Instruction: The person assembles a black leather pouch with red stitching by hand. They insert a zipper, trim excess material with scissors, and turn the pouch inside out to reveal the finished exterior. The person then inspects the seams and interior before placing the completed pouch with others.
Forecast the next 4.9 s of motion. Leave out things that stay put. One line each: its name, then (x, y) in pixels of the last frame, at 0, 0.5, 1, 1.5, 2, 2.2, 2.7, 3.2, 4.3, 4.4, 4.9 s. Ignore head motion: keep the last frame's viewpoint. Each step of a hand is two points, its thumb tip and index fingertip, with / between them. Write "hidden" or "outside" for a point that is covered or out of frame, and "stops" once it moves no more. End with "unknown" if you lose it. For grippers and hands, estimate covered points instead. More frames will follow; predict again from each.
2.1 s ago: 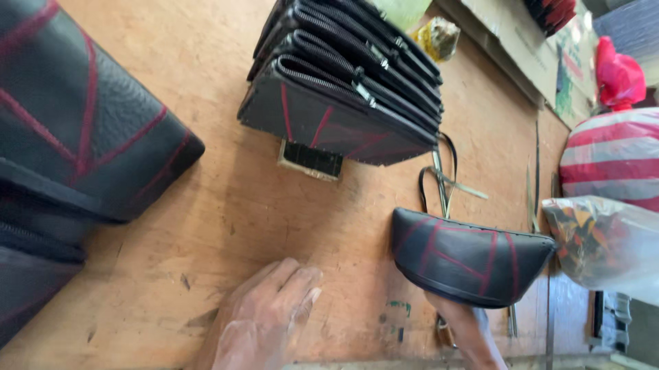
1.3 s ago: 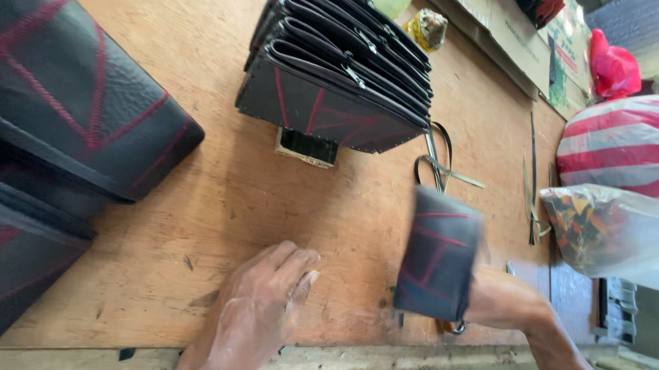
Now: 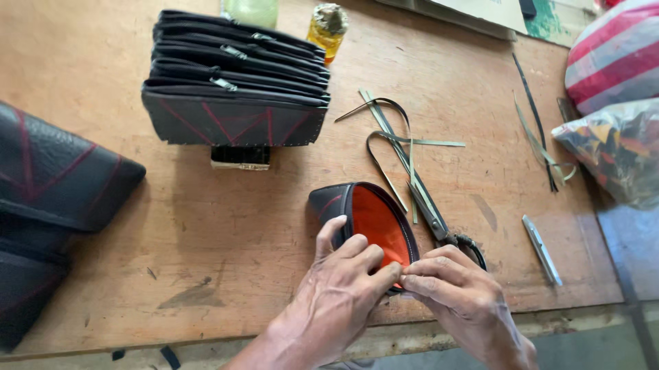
black leather pouch with red stitching: (366, 228) (350, 228) (340, 228) (352, 224) (336, 216) (338, 205) (362, 233) (366, 227) (364, 223) (361, 226) (351, 217)
left hand: (370, 290)/(386, 278) (373, 293)/(383, 275) (360, 300)/(365, 287) (384, 294)/(402, 266) (377, 289)/(383, 260) (382, 278)/(385, 247) (348, 274)/(343, 232) (357, 253)/(360, 222) (364, 274)/(372, 238) (371, 280)/(373, 238) (353, 254)/(355, 232)
right hand: (407, 296)/(405, 277) (398, 286)/(398, 273) (399, 279)/(394, 266) (408, 286)/(401, 271) (393, 274)/(391, 259) (389, 251)/(396, 225) (364, 287)/(378, 220) (379, 264)/(369, 211) (391, 279)/(381, 210) (376, 284)/(371, 216) (373, 258)/(368, 229)

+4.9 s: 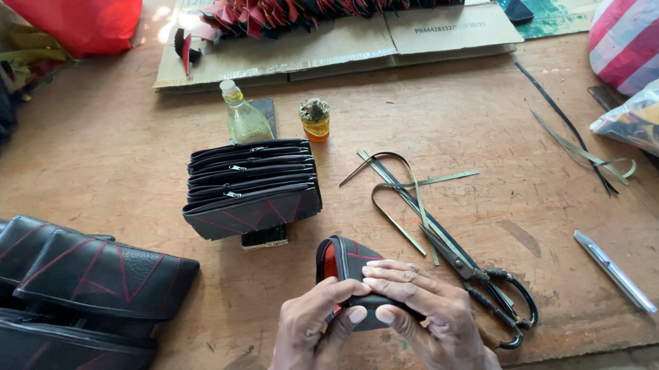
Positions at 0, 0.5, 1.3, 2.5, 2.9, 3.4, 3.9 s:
black leather pouch with red stitching: (355, 275) (344, 335) (348, 350) (314, 294) (335, 288) (335, 281) (340, 270)
left hand: (363, 310)/(361, 289) (360, 331)/(365, 259) outside/(341, 310) (329, 362)/(311, 332) (363, 358)/(361, 326) (365, 347)/(379, 306) (350, 335)/(376, 288)
right hand: (381, 311)/(375, 283) (369, 332)/(369, 288) outside/(359, 321) (349, 343)/(329, 326) (387, 348)/(377, 336) (385, 340)/(378, 325) (397, 326)/(380, 313)

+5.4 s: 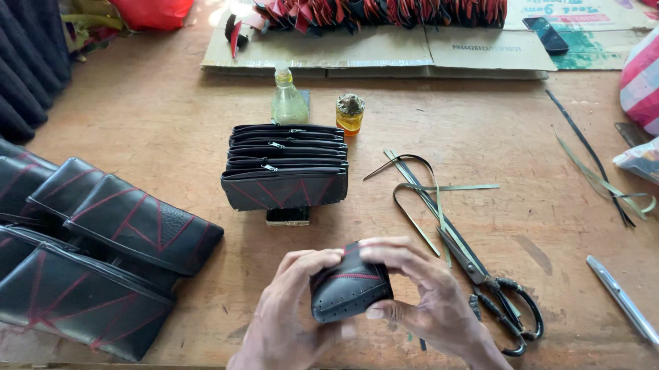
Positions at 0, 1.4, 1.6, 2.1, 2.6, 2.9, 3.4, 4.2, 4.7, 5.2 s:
black leather pouch with red stitching: (350, 283) (374, 283) (373, 283) (353, 285) (341, 289) (349, 275) (371, 264) (358, 301) (365, 298) (366, 307)
left hand: (355, 328)/(335, 256) (373, 308)/(365, 259) (373, 305)/(368, 269) (335, 288)/(338, 269) (323, 320)/(305, 291) (331, 313)/(319, 267) (370, 296)/(361, 249) (309, 296)/(324, 281) (336, 311)/(334, 282) (342, 309)/(341, 291)
right hand: (370, 318)/(365, 251) (391, 308)/(374, 260) (387, 300)/(377, 264) (346, 280)/(358, 264) (348, 296)/(339, 269) (356, 320)/(347, 252) (395, 302)/(372, 245) (387, 330)/(362, 269) (360, 320)/(357, 275) (370, 324)/(368, 272)

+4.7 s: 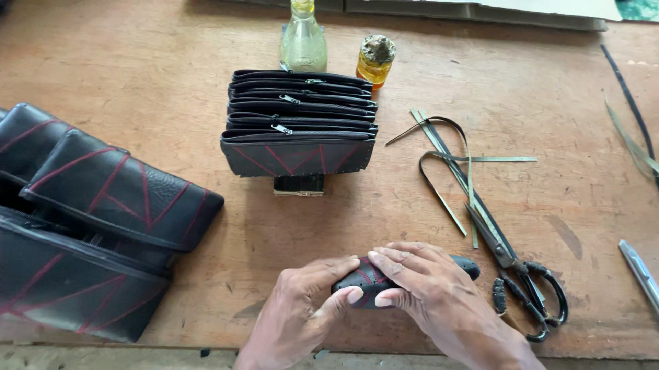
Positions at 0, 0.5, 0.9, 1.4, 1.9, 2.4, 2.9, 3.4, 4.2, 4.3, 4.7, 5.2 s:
black leather pouch with red stitching: (386, 280) (391, 287) (415, 291) (424, 280) (405, 279) (402, 277) (420, 278) (442, 278) (409, 249) (418, 258) (395, 275) (397, 272)
left hand: (354, 294)/(351, 261) (360, 290)/(359, 270) (392, 294)/(382, 271) (399, 276)/(387, 234) (365, 307)/(344, 274) (367, 290)/(367, 268) (376, 293)/(372, 263) (409, 288)/(393, 260) (398, 272)/(391, 228) (408, 278)/(400, 231) (395, 265)/(375, 210) (337, 238)/(373, 216)
right hand: (380, 302)/(376, 253) (389, 306)/(390, 250) (418, 297)/(409, 265) (424, 283)/(442, 233) (412, 310)/(404, 240) (382, 297)/(381, 269) (438, 300)/(429, 238) (427, 289)/(426, 240) (465, 281)/(443, 252) (450, 299)/(425, 256) (408, 285)/(387, 259) (453, 236)/(399, 229)

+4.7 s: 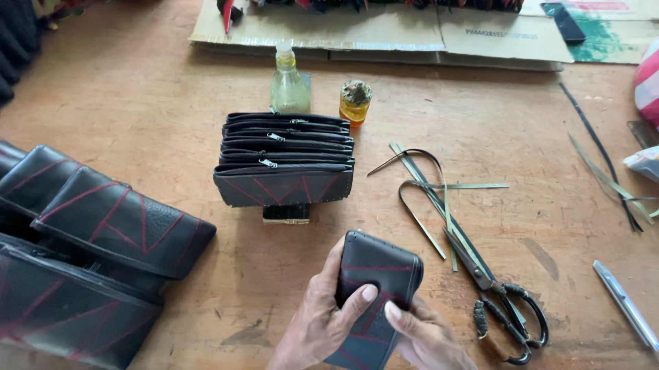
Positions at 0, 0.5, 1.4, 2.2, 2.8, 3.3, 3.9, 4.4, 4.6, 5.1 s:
black leather pouch with red stitching: (375, 298) (373, 293) (374, 293) (347, 282) (291, 336) (93, 312) (104, 308) stops
black leather pouch with red stitching: (288, 119) (288, 119) (288, 119) (288, 119) (288, 119) (288, 119) (288, 119) (297, 116) (297, 121) (266, 68)
left hand: (375, 289)/(357, 237) (320, 263)/(357, 243) (353, 258)/(366, 236) (343, 286)/(356, 261) (270, 329)/(300, 311) outside/(262, 353) (315, 279)/(308, 256) (339, 161)/(311, 128) (339, 171)/(309, 137) (338, 167)/(308, 133)
right hand: (393, 311)/(374, 285) (430, 260)/(380, 255) (398, 297)/(379, 275) (399, 290)/(396, 261) (340, 316)/(340, 275) (176, 308)/(183, 275) (356, 127)/(358, 114) (363, 128)/(349, 112) (362, 131)/(349, 119) (354, 42)/(345, 35)

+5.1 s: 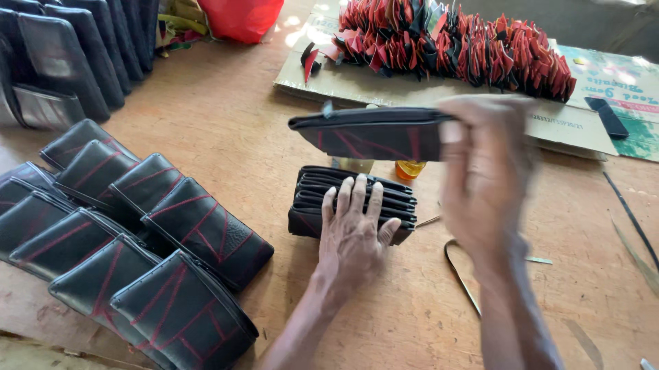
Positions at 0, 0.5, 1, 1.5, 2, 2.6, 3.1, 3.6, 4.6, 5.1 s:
black leather pouch with red stitching: (376, 134) (447, 310) (431, 316) (426, 322) (390, 345) (364, 363) outside (420, 364) (409, 351) (409, 346)
left hand: (399, 219)/(375, 184) (399, 317)/(403, 273) (387, 307)/(392, 297) (399, 334)/(389, 304) (364, 366)/(379, 336) outside/(375, 358) (388, 359)/(396, 343) (433, 348)/(428, 337) (417, 318)/(413, 322) (409, 330)/(405, 326)
right hand: (454, 126)/(447, 120) (523, 269)/(525, 246) (436, 340)/(441, 299) (452, 341)/(409, 295) (482, 331)/(411, 294) outside/(364, 356) (433, 369)/(410, 351) (438, 351)/(433, 337) (431, 319)/(429, 322) (423, 330)/(423, 315)

